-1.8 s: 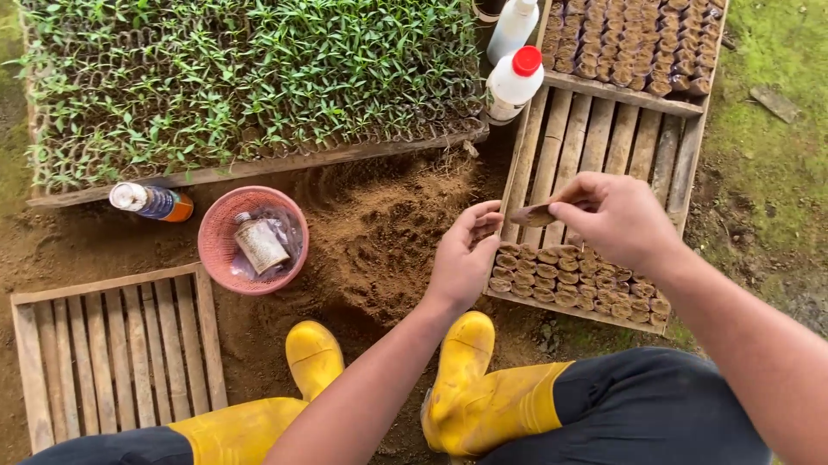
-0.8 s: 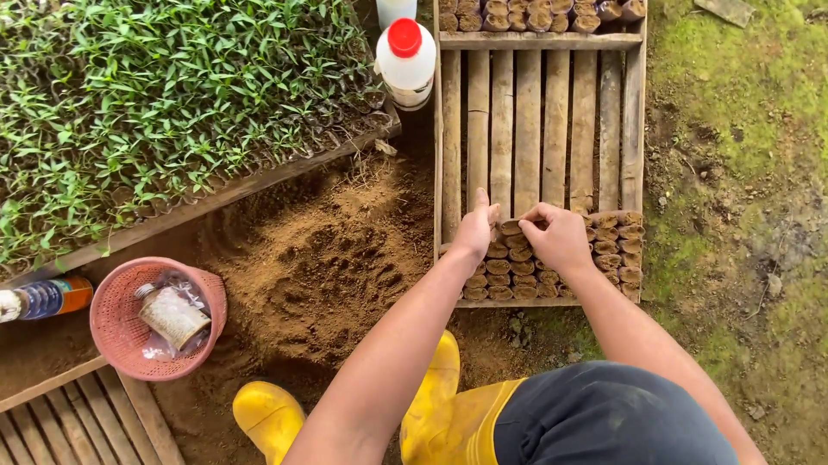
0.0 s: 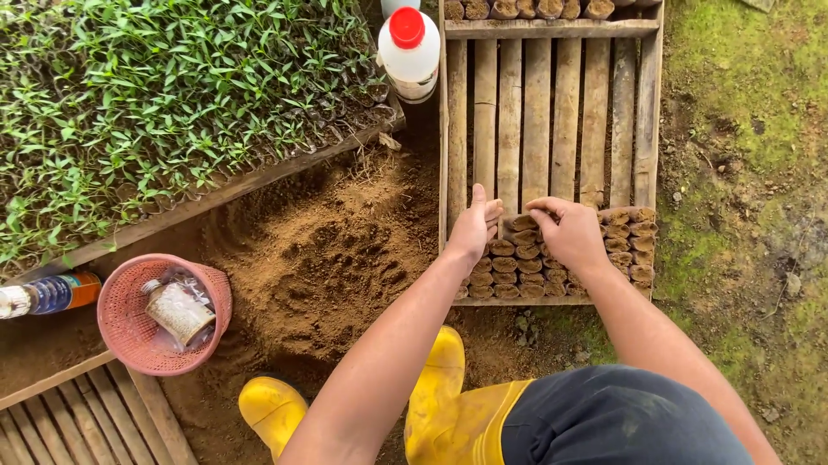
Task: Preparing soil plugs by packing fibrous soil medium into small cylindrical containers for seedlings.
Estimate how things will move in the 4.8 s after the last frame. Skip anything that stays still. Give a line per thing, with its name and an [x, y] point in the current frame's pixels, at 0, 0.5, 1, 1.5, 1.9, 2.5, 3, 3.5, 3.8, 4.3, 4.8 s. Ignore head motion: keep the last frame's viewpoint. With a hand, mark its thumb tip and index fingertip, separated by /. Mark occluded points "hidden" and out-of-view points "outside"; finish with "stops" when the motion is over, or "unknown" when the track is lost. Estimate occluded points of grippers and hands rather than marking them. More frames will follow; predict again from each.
small soil-filled plastic sleeve: [521, 222] [504, 235] [482, 252] stops
small clear plastic seedling sleeve: hidden hidden hidden hidden hidden [198, 371] [251, 359] [233, 350] [223, 355] [245, 351] [245, 351]
left hand: [476, 181]/[500, 201] [289, 236]/[339, 233] [196, 294]/[197, 279] [200, 298]/[171, 292] [176, 294]/[169, 296] [215, 380]/[215, 374] [246, 344]/[246, 340] [223, 338]/[220, 327] [207, 363]/[198, 354] [229, 359]/[225, 350] [233, 362]/[233, 365]
right hand: [533, 216]/[526, 210] [428, 232]/[420, 224] [238, 311]/[237, 306] [250, 315]/[252, 310] [256, 320]/[258, 314] [201, 390]/[219, 366] [255, 371]/[255, 365] [235, 362]/[236, 361] [242, 363]/[246, 359] [245, 364]/[232, 349] [247, 354]/[235, 352]

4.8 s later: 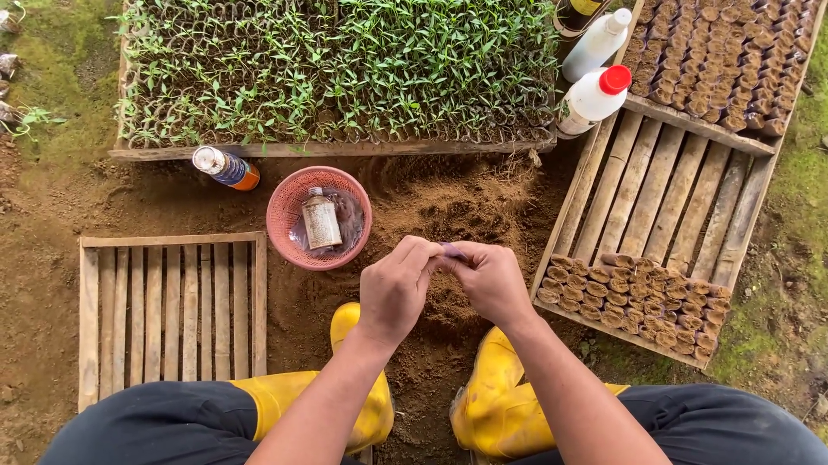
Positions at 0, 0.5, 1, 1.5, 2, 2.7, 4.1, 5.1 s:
small clear plastic seedling sleeve: [448, 252] [450, 254] [453, 256] [450, 253] [434, 248] [435, 257] stops
left hand: [442, 255]/[442, 257] [443, 255]/[450, 257] [430, 261]/[455, 249] [440, 255]/[443, 254] [427, 254]/[431, 255] [434, 290]/[438, 265] [426, 293]/[433, 274] [431, 299]/[437, 268]
right hand: [439, 257]/[432, 252] [439, 259]/[432, 255] [437, 266]/[429, 257] [436, 268]/[428, 254] [452, 256]/[445, 254] [439, 279]/[441, 250] [436, 261]/[425, 251] [442, 300]/[440, 279]

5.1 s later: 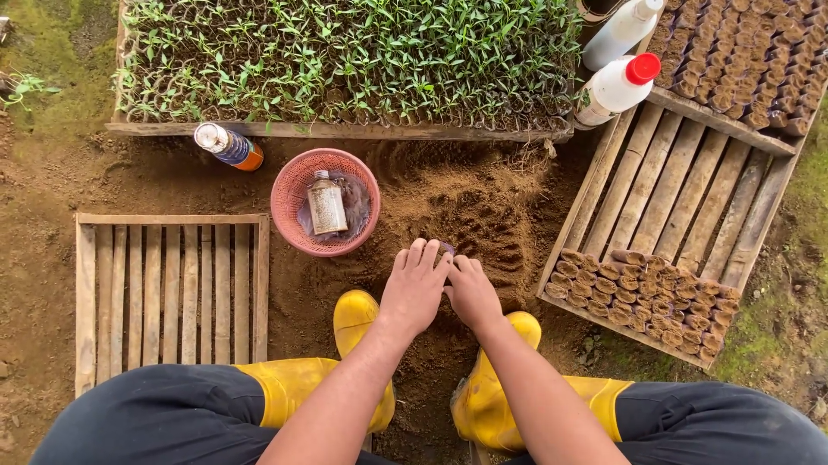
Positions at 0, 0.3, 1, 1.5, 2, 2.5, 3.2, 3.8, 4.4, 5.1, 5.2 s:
small clear plastic seedling sleeve: [445, 251] [445, 252] [449, 263] [449, 255] [450, 246] [454, 261] [476, 251] [471, 258] [478, 257] [466, 252] [464, 253]
left hand: [439, 290]/[446, 259] [437, 289]/[445, 260] [440, 284]/[449, 268] [455, 284]/[465, 264] [404, 233]/[446, 221] [419, 226]/[469, 234] [443, 206]/[491, 234] [451, 208]/[500, 239] [464, 211]/[494, 249] [438, 213]/[482, 242] [437, 213]/[481, 237]
right hand: [448, 291]/[447, 269] [464, 264]/[452, 261] [449, 254]/[440, 239] [464, 255]/[449, 249] [456, 246]/[441, 237] [461, 260]/[456, 253] [492, 248]/[492, 246] [480, 262]/[484, 245] [486, 262]/[486, 245] [476, 255]/[481, 239] [471, 253]/[476, 238]

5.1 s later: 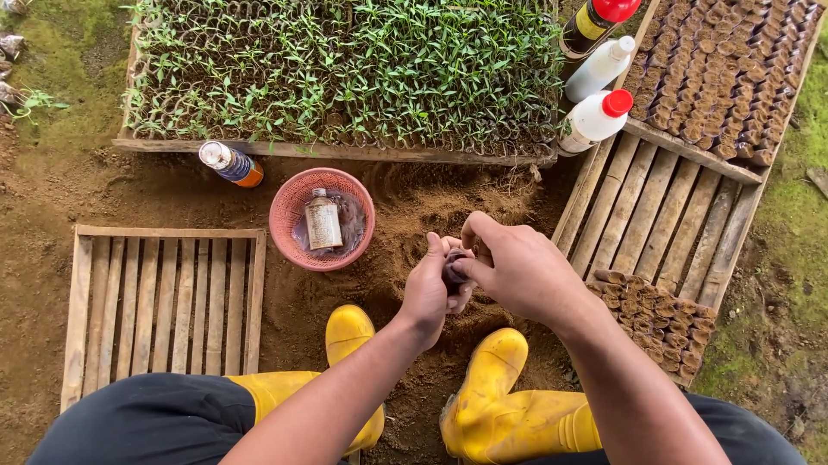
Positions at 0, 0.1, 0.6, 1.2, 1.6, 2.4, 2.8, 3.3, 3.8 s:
small clear plastic seedling sleeve: [455, 267] [453, 268] [450, 265] [454, 271] [452, 271] [450, 275] [450, 280] [437, 274] [432, 274]
left hand: [430, 230]/[471, 258] [428, 230]/[469, 253] [421, 226]/[467, 251] [433, 237]/[463, 267] [428, 236]/[460, 263] [417, 242]/[463, 268] [420, 245]/[460, 271] [407, 241]/[452, 265] [403, 240]/[448, 264]
right hand: [464, 269]/[469, 255] [460, 267]/[465, 254] [446, 270]/[459, 248] [455, 265]/[455, 254] [453, 265]/[451, 256] [452, 278]/[454, 259] [450, 272]/[458, 263] [483, 250]/[475, 251] [443, 326]/[446, 304]

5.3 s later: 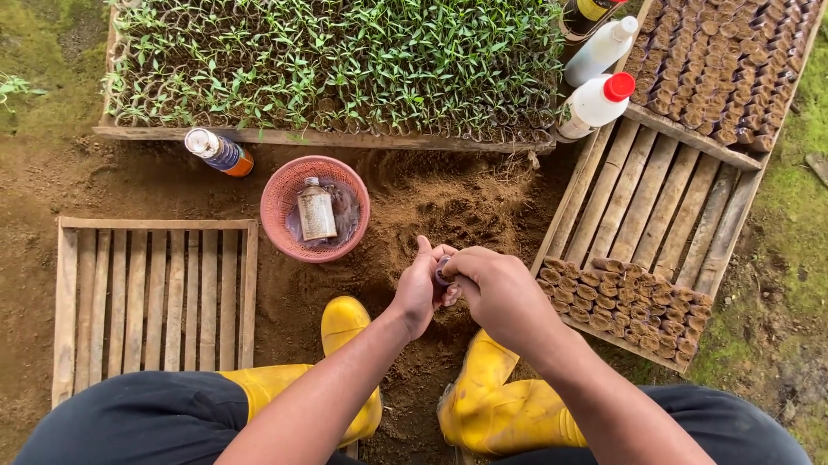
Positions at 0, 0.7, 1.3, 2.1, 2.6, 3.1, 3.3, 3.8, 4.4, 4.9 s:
small clear plastic seedling sleeve: [444, 273] [447, 274] [459, 263] [453, 266] [451, 268] [452, 267] [450, 266] [453, 269] [454, 266] [451, 258]
left hand: [418, 234]/[460, 262] [421, 231]/[464, 263] [490, 302]/[483, 244] [471, 277]/[474, 270] [468, 278]/[471, 273] [469, 277]/[476, 272] [466, 276]/[468, 269] [478, 284]/[483, 275] [467, 278]/[482, 257] [478, 274]/[470, 240]
right hand: [462, 278]/[443, 280] [453, 268]/[456, 261] [461, 263]/[460, 261] [454, 274]/[463, 259] [456, 268]/[459, 265] [452, 271]/[459, 260] [458, 266]/[460, 263] [452, 271]/[465, 263] [450, 264]/[458, 249] [450, 246]/[463, 235]

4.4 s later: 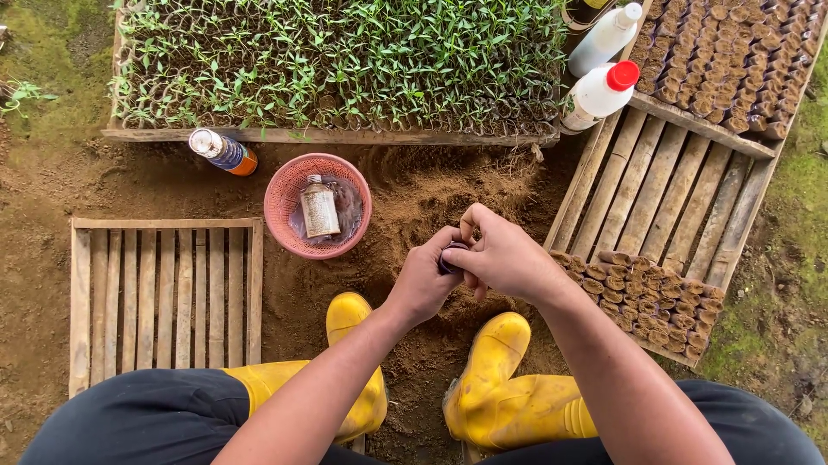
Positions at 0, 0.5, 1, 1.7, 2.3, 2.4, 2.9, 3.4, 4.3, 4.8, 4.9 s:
small clear plastic seedling sleeve: [452, 260] [449, 252] [450, 252] [455, 270] [453, 268] [453, 269] [435, 248] [423, 242] [413, 246] [431, 257] [438, 258]
left hand: [466, 272]/[480, 250] [476, 268]/[468, 234] [469, 265]/[463, 233] [484, 284]/[484, 265] [472, 284]/[479, 268] [470, 284]/[479, 269] [461, 249]/[459, 240] [447, 239]/[449, 229] [437, 247]/[434, 234] [455, 265]/[456, 242] [458, 270]/[460, 243]
right hand: [447, 258]/[455, 243] [447, 240]/[460, 228] [452, 237]/[461, 227] [456, 277]/[469, 253] [452, 273]/[463, 257] [449, 273]/[462, 257] [480, 233]/[473, 232] [427, 260]/[430, 247] [450, 254]/[451, 257] [477, 259]/[470, 250] [480, 260]/[467, 251]

